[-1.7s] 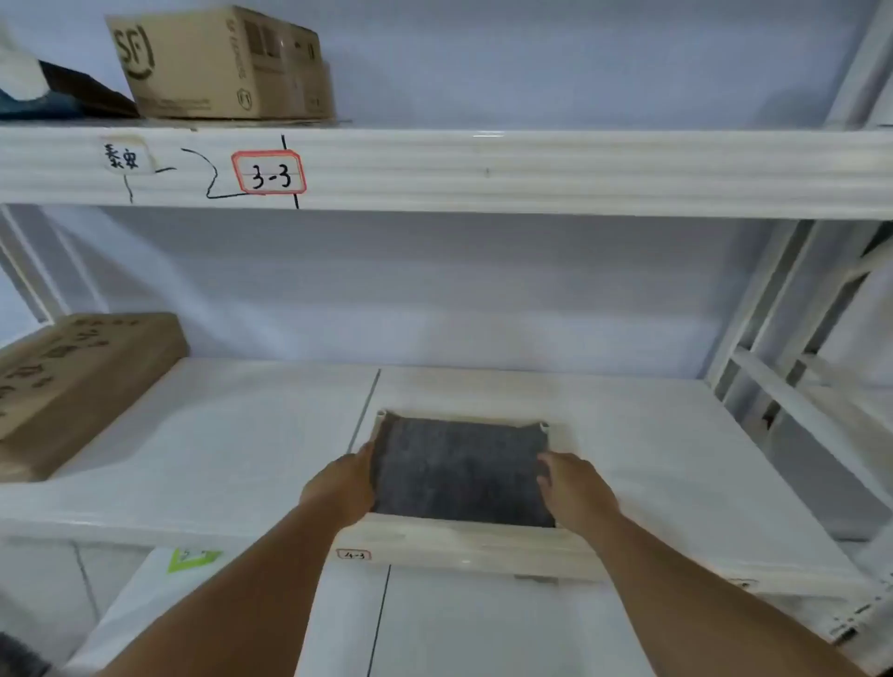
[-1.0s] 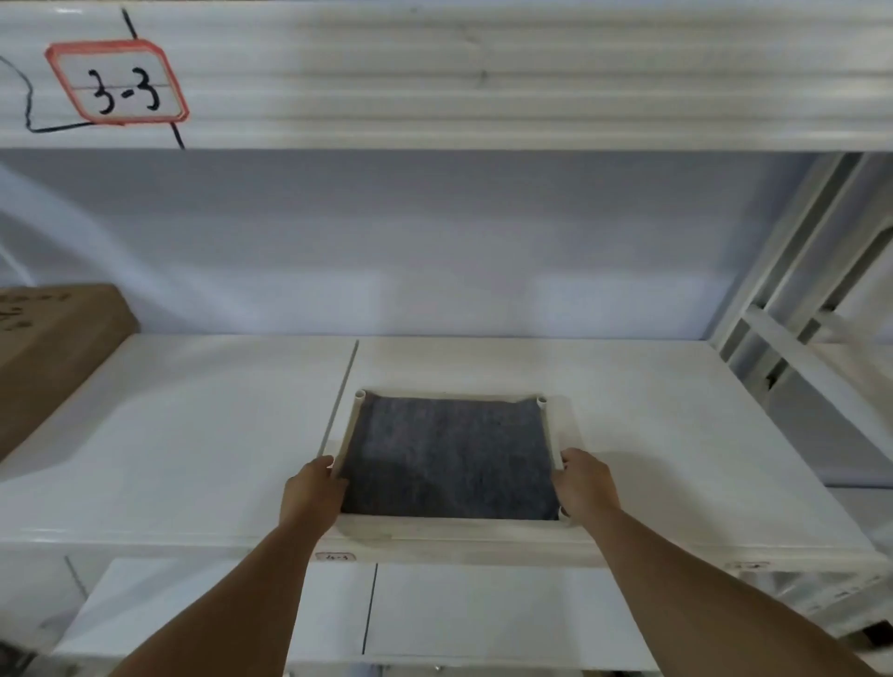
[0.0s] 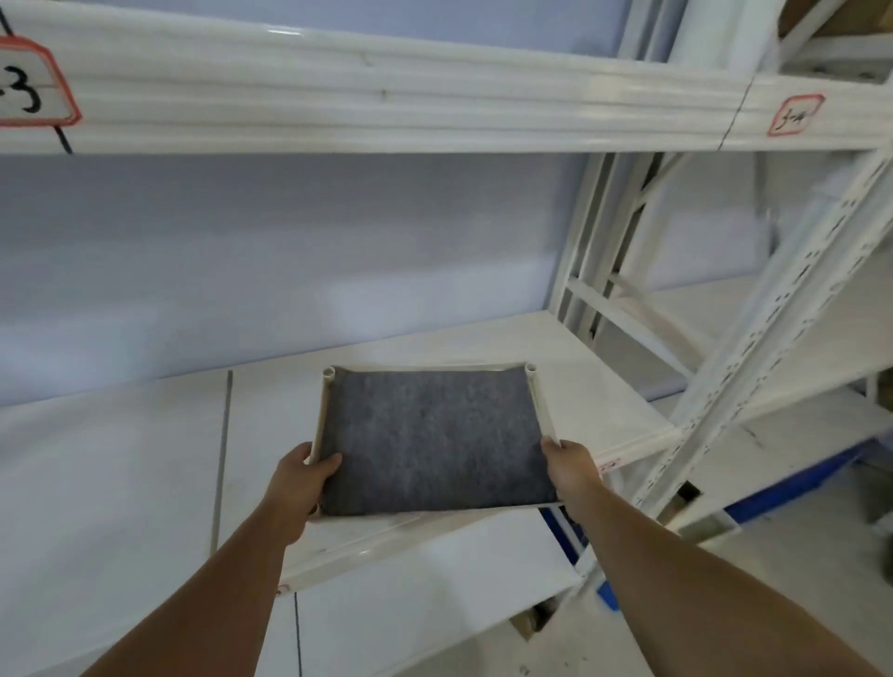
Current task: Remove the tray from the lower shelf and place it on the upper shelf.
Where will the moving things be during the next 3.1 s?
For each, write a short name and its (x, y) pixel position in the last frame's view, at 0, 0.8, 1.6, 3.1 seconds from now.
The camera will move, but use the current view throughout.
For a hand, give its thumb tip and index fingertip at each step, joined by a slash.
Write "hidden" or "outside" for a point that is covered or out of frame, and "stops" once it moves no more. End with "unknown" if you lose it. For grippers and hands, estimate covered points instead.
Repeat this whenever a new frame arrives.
white tray with grey liner: (434, 440) (735, 527) outside outside
left hand: (338, 452)/(337, 447) (607, 494)/(617, 486) outside outside
right hand: (548, 437)/(541, 452) outside/(882, 617) outside outside

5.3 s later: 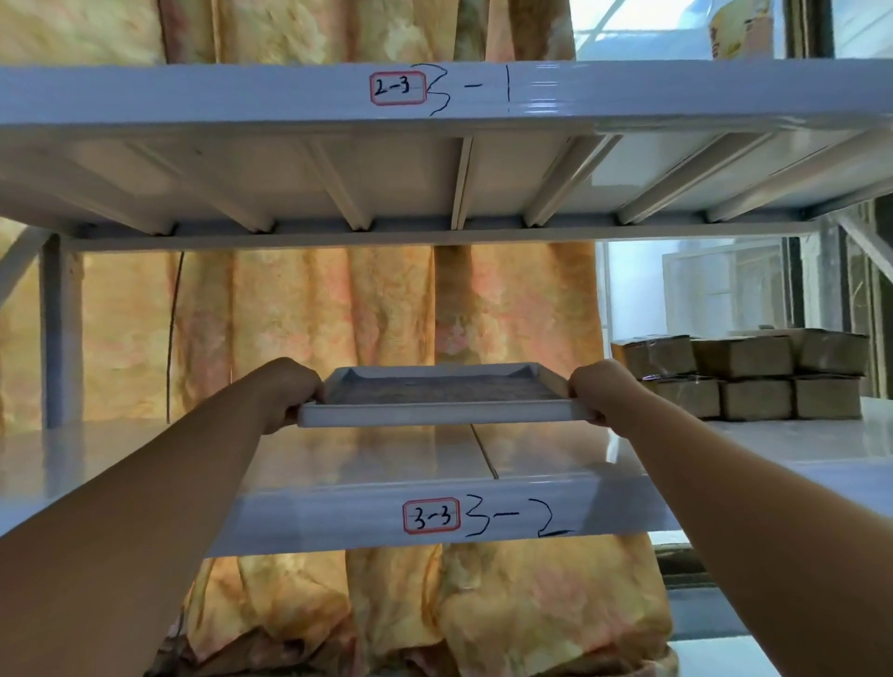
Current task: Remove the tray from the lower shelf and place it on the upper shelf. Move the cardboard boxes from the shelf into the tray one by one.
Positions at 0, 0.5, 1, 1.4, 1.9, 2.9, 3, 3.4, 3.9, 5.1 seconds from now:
white tray with grey liner: hidden (467, 427) (471, 428) (482, 428) (488, 433) stops
small cardboard box: (656, 357) (656, 357) (656, 357) (656, 357) (656, 357) (656, 359) (656, 360) (649, 346) (525, 338) (413, 405)
small cardboard box: (741, 355) (741, 355) (741, 355) (741, 355) (741, 355) (737, 360) (738, 361) (732, 359) (614, 319) (466, 404)

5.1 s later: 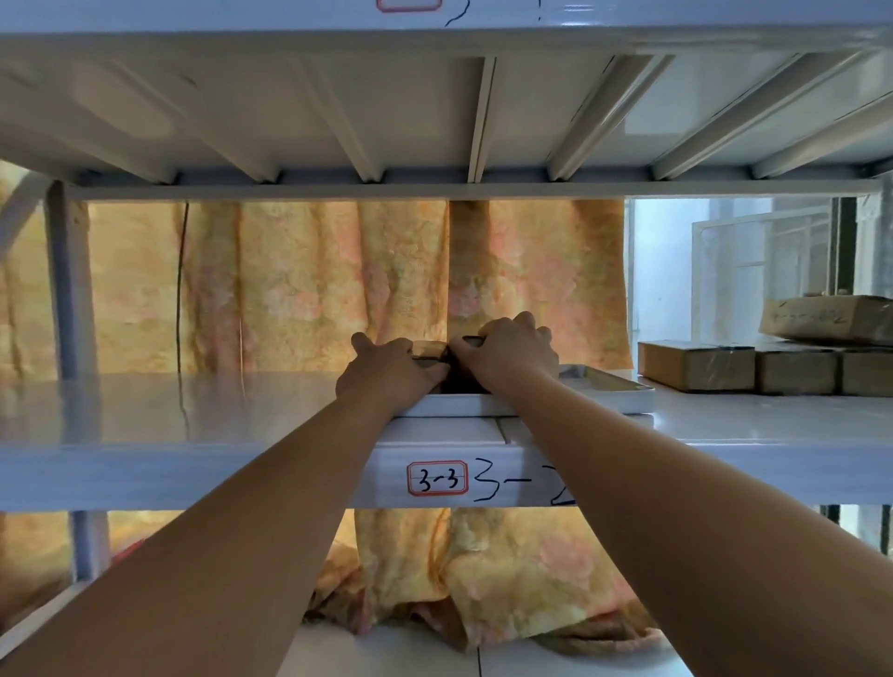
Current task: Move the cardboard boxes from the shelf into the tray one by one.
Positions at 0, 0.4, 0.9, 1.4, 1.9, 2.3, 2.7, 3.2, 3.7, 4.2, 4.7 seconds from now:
small cardboard box: (421, 366) (416, 369) (413, 371) (402, 369) (391, 368) stops
small cardboard box with torn label: (830, 320) (830, 320) (830, 320) (830, 320) (830, 320) (830, 320) (830, 320) (836, 324) (838, 328) (833, 330) (794, 263)
small cardboard box: (696, 366) (696, 366) (696, 366) (696, 366) (696, 366) (696, 366) (696, 366) (718, 371) (718, 371) (715, 374) (723, 273)
left hand: (449, 363)/(411, 351) (439, 347)/(407, 350) (432, 347)/(411, 348) (459, 330)/(456, 320) (599, 322)/(602, 307) (732, 300)/(709, 264) (755, 308)/(724, 295) (745, 340)/(707, 334) (737, 338)/(704, 332) (745, 346)/(702, 335) (757, 272)/(700, 221)
right hand: (453, 334)/(488, 340) (455, 341)/(486, 344) (462, 349)/(474, 365) (488, 305)/(494, 312) (635, 298)/(630, 282) (784, 278)/(765, 264) (822, 286)/(811, 272) (818, 291)/(841, 293) (809, 327)/(814, 325) (803, 329)/(811, 322) (792, 271)/(808, 239)

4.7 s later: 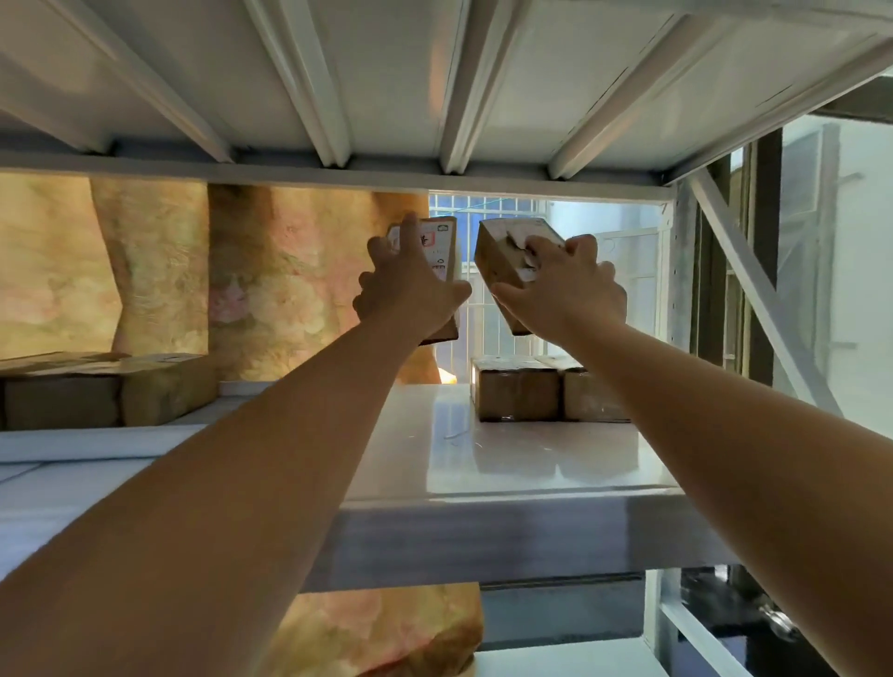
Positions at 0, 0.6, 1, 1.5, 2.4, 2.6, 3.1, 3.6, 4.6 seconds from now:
small cardboard box with torn label: (520, 268) (381, 269) (328, 288) (318, 309) (261, 296) (261, 294) (311, 321) (341, 361) (238, 279)
small cardboard box: (424, 276) (245, 304) (250, 366) (244, 397) (225, 396) (227, 398) (225, 397) (233, 393) (205, 389)
left hand: (468, 277)/(412, 214) (299, 261)/(255, 241) (299, 335)/(266, 316) (285, 373)/(261, 358) (238, 411)/(273, 357) (247, 417)/(279, 360) (248, 415)/(282, 361) (258, 406)/(274, 357) (41, 282)/(58, 289)
right hand: (498, 276)/(530, 240) (321, 258)/(380, 227) (249, 280)/(315, 247) (225, 301)/(285, 268) (177, 281)/(238, 256) (182, 280)/(239, 263) (254, 304)/(300, 298) (283, 342)/(327, 347) (147, 248)/(214, 251)

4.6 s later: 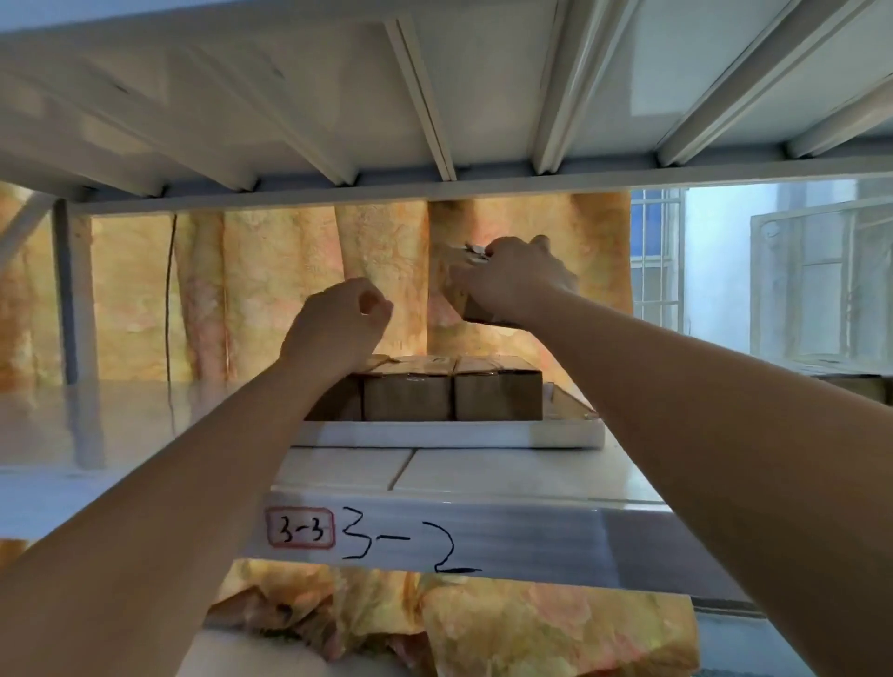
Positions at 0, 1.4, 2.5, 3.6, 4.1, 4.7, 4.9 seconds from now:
small cardboard box with torn label: (481, 286) (346, 341) (313, 337) stops
small cardboard box: (854, 388) (854, 388) (854, 388) (885, 406) (846, 377) (716, 311) (625, 313)
small cardboard box: outside outside outside outside outside (799, 311) (714, 311)
left hand: (388, 296)/(387, 302) (245, 321)/(249, 306) (819, 330)/(812, 323) (886, 375)/(808, 373) (855, 344)/(758, 333) (749, 281)/(662, 278) (664, 283)/(589, 294)
right hand: (461, 263)/(491, 262) (274, 341)/(339, 316) outside (849, 382)/(850, 378) (850, 370)/(866, 364) (734, 274)/(746, 287) (654, 279)/(673, 287)

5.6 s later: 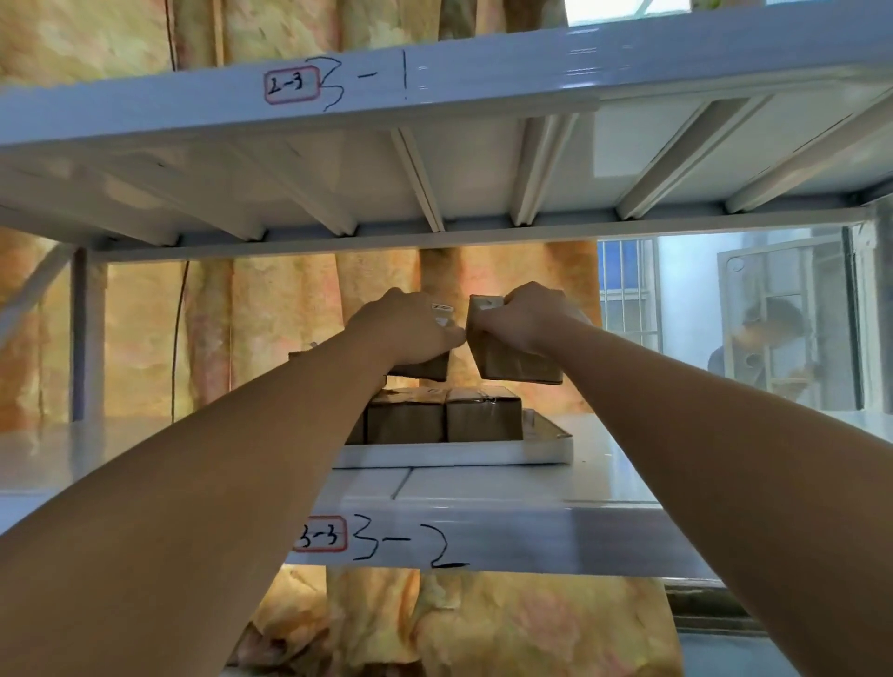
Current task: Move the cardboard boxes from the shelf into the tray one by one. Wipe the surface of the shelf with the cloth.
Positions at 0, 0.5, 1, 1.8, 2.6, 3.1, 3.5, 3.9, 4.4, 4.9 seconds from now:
small cardboard box: (421, 349) (416, 372) (412, 381) (413, 382) (411, 376) (395, 375) (395, 375) (395, 375) hidden hidden
small cardboard box: (513, 341) (500, 352) (487, 376) (487, 378) (487, 373) (453, 367) stops
left hand: (464, 331)/(428, 312) (457, 352)/(421, 333) (446, 354)/(411, 368) (417, 415)/(423, 346) (446, 404)/(430, 333) (563, 319)/(551, 317) (745, 331)/(706, 365) (771, 392)/(785, 394) (776, 409)/(823, 405) (781, 420)/(828, 417)
right hand: (471, 314)/(501, 319) (454, 329)/(486, 329) (446, 343)/(472, 346) (450, 340)/(474, 342) (446, 324)/(487, 365) (562, 294)/(570, 328) (768, 374)/(776, 383) outside outside outside

